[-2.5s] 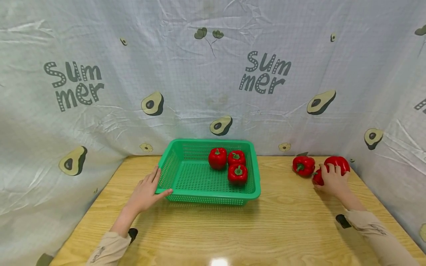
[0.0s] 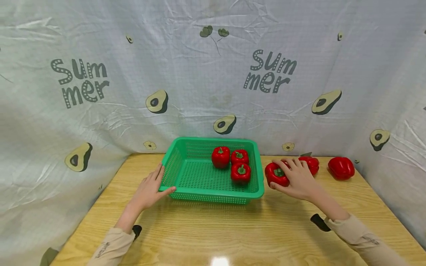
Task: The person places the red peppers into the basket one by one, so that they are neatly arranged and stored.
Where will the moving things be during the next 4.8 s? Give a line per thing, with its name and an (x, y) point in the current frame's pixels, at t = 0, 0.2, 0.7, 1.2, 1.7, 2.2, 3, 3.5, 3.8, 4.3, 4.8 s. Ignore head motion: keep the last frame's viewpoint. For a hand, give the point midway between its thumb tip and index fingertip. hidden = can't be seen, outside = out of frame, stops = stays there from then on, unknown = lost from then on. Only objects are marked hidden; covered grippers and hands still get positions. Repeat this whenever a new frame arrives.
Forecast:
red bell pepper: (278, 174) (271, 170) (245, 161) (223, 162) (218, 169) (220, 173) stops
right hand: (269, 173) (261, 168) (237, 158) (214, 160) (209, 166) (212, 172) (212, 172) (213, 171) (217, 171) (246, 175) (282, 161)

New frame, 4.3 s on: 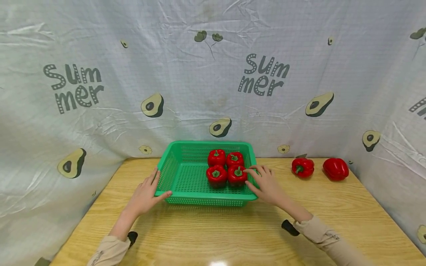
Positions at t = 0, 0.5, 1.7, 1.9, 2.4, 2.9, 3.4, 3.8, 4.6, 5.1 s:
red bell pepper: (303, 168) (303, 168) (302, 167) (302, 167) (302, 168) (294, 169) (283, 170) (276, 166) (248, 158) (219, 153)
right hand: (242, 177) (278, 163) (294, 169) (294, 169) (294, 167) (285, 169) (275, 168) (268, 166) (237, 157) (211, 152)

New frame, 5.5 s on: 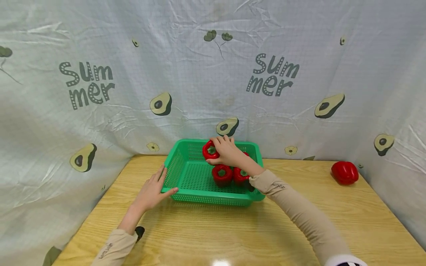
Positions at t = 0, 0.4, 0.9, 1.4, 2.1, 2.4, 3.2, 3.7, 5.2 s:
red bell pepper: (212, 151) (205, 152) (203, 156) (204, 158) stops
right hand: (205, 149) (198, 149) (195, 153) (195, 156) (198, 159) (198, 159) (234, 154) (276, 162) (339, 166)

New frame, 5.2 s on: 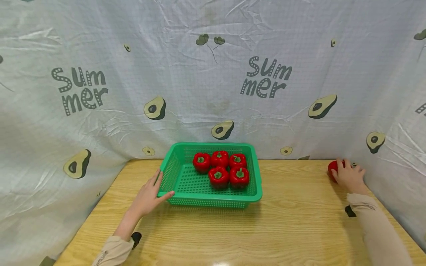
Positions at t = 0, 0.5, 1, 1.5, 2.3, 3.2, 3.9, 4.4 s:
red bell pepper: (338, 169) (342, 173) (343, 178) (340, 181) (311, 177) (272, 170) (237, 168) (213, 165)
right hand: (333, 165) (335, 168) (334, 174) (330, 177) (303, 176) (265, 168) (229, 168) (204, 166)

